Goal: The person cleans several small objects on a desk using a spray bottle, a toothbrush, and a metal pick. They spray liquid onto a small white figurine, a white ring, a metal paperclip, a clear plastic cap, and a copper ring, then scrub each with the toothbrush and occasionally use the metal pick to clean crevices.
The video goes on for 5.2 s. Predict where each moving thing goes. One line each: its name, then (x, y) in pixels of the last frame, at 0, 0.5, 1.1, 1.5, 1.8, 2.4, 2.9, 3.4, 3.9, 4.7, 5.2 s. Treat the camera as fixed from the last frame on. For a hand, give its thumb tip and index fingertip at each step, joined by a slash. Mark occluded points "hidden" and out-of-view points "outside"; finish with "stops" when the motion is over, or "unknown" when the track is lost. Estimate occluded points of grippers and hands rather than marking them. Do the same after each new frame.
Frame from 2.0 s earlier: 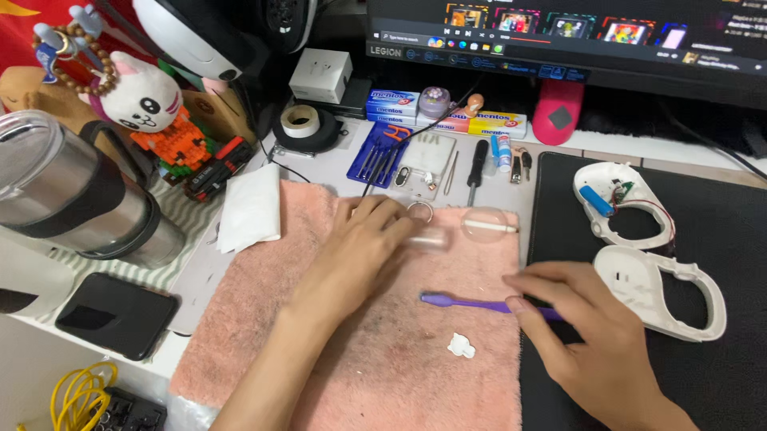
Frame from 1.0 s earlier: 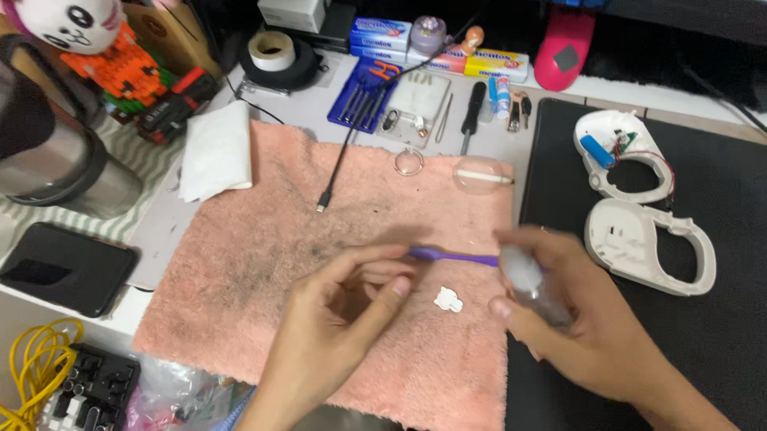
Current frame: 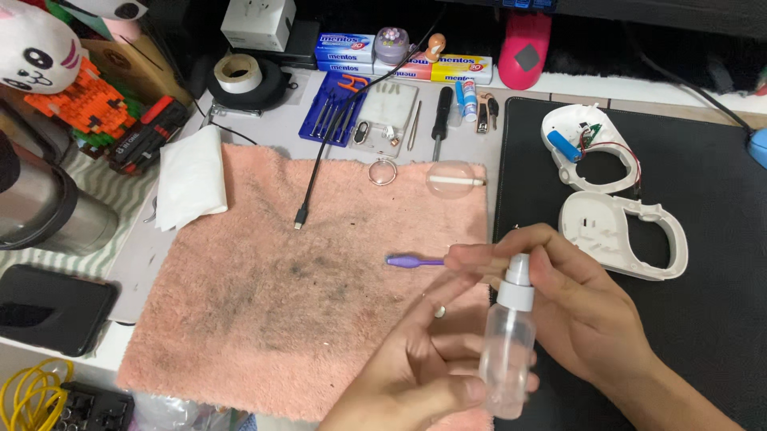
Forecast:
clear spray bottle: (509, 339) (480, 301) (484, 321) (495, 308) (501, 228) (436, 196) stops
purple toothbrush: (440, 261) (440, 261) (440, 261) (440, 261) (440, 261) (440, 261) (445, 253) (439, 290) (459, 272) (450, 286) (459, 284)
small white cat figurine: (440, 312) (440, 312) (440, 312) (440, 312) (440, 312) (420, 320) (420, 318) (413, 308) (411, 307) (410, 304) (419, 294)
left hand: (488, 385)/(480, 269) (458, 340)/(465, 271) (326, 313)/(337, 275) (347, 330)/(353, 301) (445, 327)/(417, 256) (414, 339)/(407, 270) (415, 332)/(401, 262) (409, 317)/(378, 233) (409, 318)/(386, 250) (410, 320)/(385, 236) (412, 314)/(419, 266)
right hand: (534, 259)/(495, 256) (507, 291)/(471, 218) (473, 344)/(427, 294) (477, 330)/(440, 279) (466, 251)/(467, 171) (445, 216)/(481, 154) (466, 261)/(453, 248) (465, 304)/(446, 290) (481, 277)/(465, 269) (469, 296)/(449, 283) (476, 292)/(464, 282)

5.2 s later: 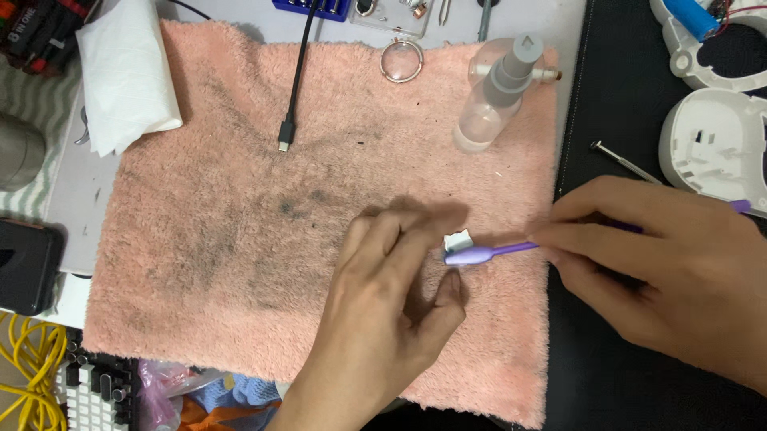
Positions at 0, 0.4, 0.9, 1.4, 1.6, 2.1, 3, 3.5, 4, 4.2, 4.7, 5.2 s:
clear spray bottle: (494, 98) (494, 98) (494, 98) (494, 98) (494, 98) (494, 98) (553, 266) (539, 249) (498, 144) (508, 146) stops
purple toothbrush: (533, 244) (550, 249) (587, 262) (592, 194) (562, 208) (631, 230) (631, 230) (631, 230) (631, 230) (588, 218) (558, 209) (550, 263)
small white cat figurine: (458, 244) (474, 255) (482, 258) (481, 275) (470, 273) (451, 269) (446, 273) (446, 273) (453, 272) (458, 282) stops
left hand: (455, 281)/(467, 214) (465, 281)/(475, 233) (472, 281)/(481, 240) (479, 274)/(484, 272) (457, 276)/(471, 283) (477, 293)/(461, 225) (384, 290)/(418, 194) (424, 319)/(426, 215) (461, 301)/(444, 185) (454, 314)/(455, 201) (462, 308)/(447, 177) (468, 301)/(434, 174)
right hand: (547, 248)/(530, 234) (564, 252)/(552, 235) (603, 260)/(582, 252) (597, 194)/(585, 180) (567, 222)/(547, 193) (479, 170)/(560, 21) (509, 298)/(501, 216) (506, 287)/(490, 224) (515, 185)/(487, 84) (563, 223)/(559, 198) (576, 222)/(557, 193) (581, 273)/(541, 247)

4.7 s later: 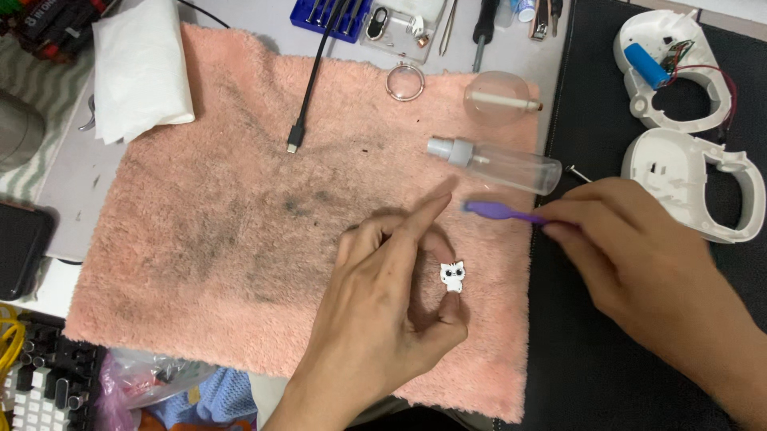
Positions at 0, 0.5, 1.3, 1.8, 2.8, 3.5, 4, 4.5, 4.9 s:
purple toothbrush: (539, 220) (532, 266) (534, 282) (554, 291) (581, 259) (505, 240) (595, 246) stops
small white cat figurine: (452, 275) (453, 278) (457, 277) (462, 279) (469, 284) (429, 260) (332, 231) (626, 154) outside
left hand: (453, 305)/(449, 184) (458, 300)/(436, 181) (457, 304)/(441, 178) (458, 306)/(446, 182) (461, 310)/(447, 180) (421, 282)/(388, 171) (335, 264)/(326, 153) (436, 278)/(425, 242) (425, 271)/(436, 264)
right hand: (553, 235)/(538, 209) (557, 279)/(523, 254) (541, 296)/(531, 276) (560, 304)/(546, 282) (545, 282)/(518, 257) (525, 262)/(514, 241) (428, 272)/(410, 215) (603, 172)/(585, 157) outside

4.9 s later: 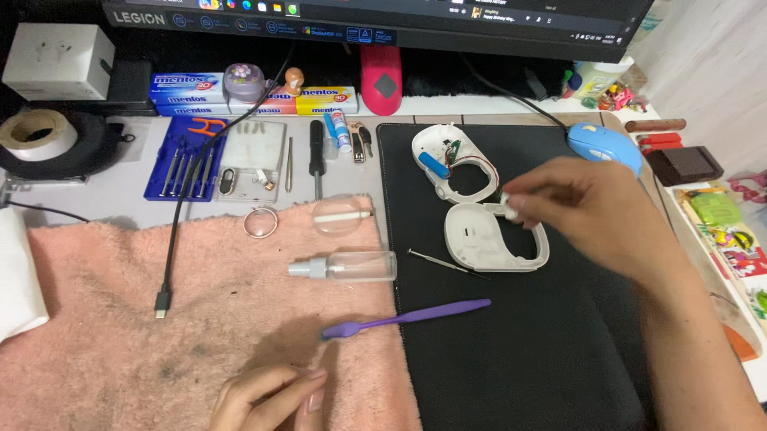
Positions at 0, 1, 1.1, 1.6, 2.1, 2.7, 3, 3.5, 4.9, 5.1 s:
small white cat figurine: (509, 207) (469, 219) (462, 217) (461, 221) (460, 225) stops
small white plastic ring: (261, 176) (261, 176) (261, 176) (261, 176) (255, 180) (246, 327) (261, 401) (265, 396) (281, 393) (280, 392)
small metal spring: hidden hidden hidden hidden hidden hidden (282, 393) (288, 393) (297, 396) (298, 394)
left hand: (313, 383)/(320, 373) (315, 392)/(328, 390) (307, 394)/(325, 388) (303, 401)/(322, 404) (286, 385)/(313, 406) (191, 421)/(173, 373) outside/(252, 393) (273, 420)/(261, 376) (272, 426)/(261, 393) (266, 421)/(255, 395)
right hand: (508, 204)/(502, 199) (467, 220)/(462, 220) (469, 215)/(462, 210) (289, 178)/(284, 170) (249, 180)/(250, 176) (243, 345)/(223, 326) (286, 404)/(263, 396) (288, 418)/(264, 399) (298, 388)/(288, 395) (299, 392)/(294, 391)

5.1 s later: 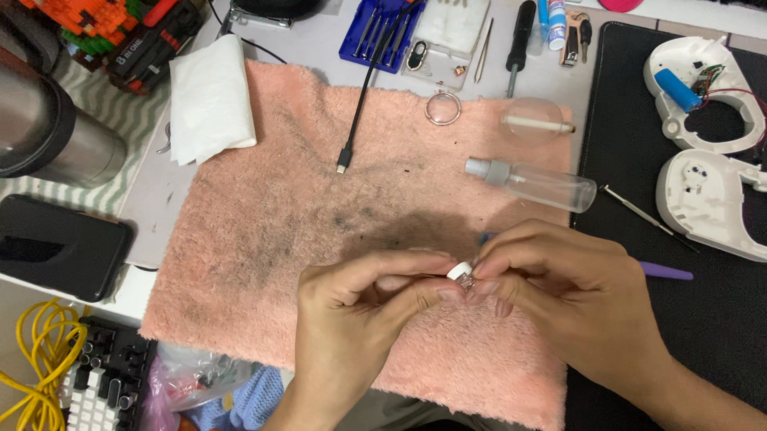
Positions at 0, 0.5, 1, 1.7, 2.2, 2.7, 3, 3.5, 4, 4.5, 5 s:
purple toothbrush: (648, 268) (648, 268) (648, 268) (588, 258) (552, 255) (505, 261) (511, 264) (518, 263) (515, 265) (515, 263) (564, 243)
small white plastic ring: (459, 272) (460, 271) (457, 259) (452, 264) (443, 276) (436, 285) (439, 285) (443, 285) (442, 285) (441, 280) (450, 280)
small metal spring: (467, 281) (469, 282) (467, 269) (489, 216) stops
left hand: (454, 290)/(449, 263) (457, 293)/(444, 261) (453, 291)/(442, 249) (468, 291)/(461, 242) (462, 291)/(442, 268) (453, 303)/(447, 277) (447, 293)/(449, 271) (451, 298)/(452, 273) (446, 298)/(453, 273) (455, 299)/(443, 273) (466, 305)/(458, 279)
right hand: (481, 278)/(476, 275) (482, 281)/(477, 278) (468, 293)/(471, 257) (534, 257)/(523, 221) (571, 263)/(545, 242) (530, 258)/(498, 254) (553, 253)/(505, 255) (563, 242)/(515, 254) (553, 248)/(510, 255) (543, 258)/(507, 253) (530, 255)/(520, 249)

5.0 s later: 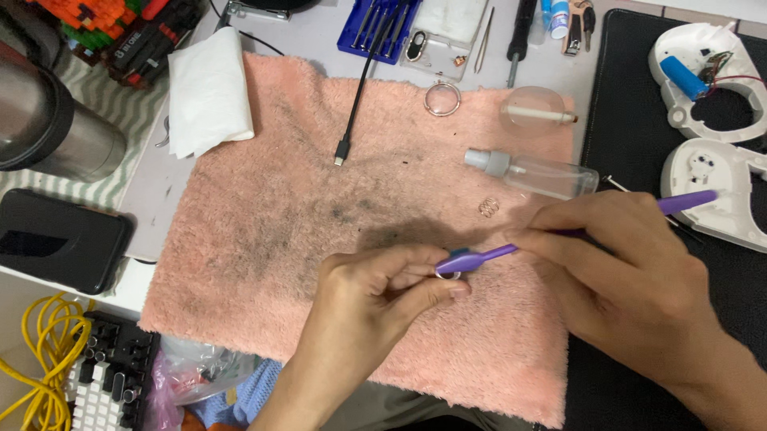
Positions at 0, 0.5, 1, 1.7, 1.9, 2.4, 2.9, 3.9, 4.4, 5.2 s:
purple toothbrush: (563, 233) (580, 224) (571, 230) (582, 218) (563, 223) (560, 227) (554, 236) (571, 227) (531, 225) (510, 245)
small white plastic ring: (447, 272) (439, 268) (435, 271) (438, 272) (446, 280) (441, 280) (435, 282) (439, 272) (438, 271) (419, 260)
left hand: (463, 297)/(456, 271) (452, 294)/(446, 269) (451, 297)/(442, 268) (453, 297)/(447, 272) (460, 310)/(459, 282) (454, 302)/(451, 280) (460, 305)/(461, 277) (454, 296)/(450, 278) (451, 289)/(446, 275) (426, 270)/(430, 257)
right hand: (529, 246)/(519, 240) (554, 220)/(541, 234) (533, 237)/(525, 241) (540, 229)/(535, 228) (538, 233)/(512, 233) (534, 238)/(509, 234) (523, 252)/(500, 245) (537, 243)/(511, 241) (552, 219)/(532, 213) (521, 251)/(508, 239)

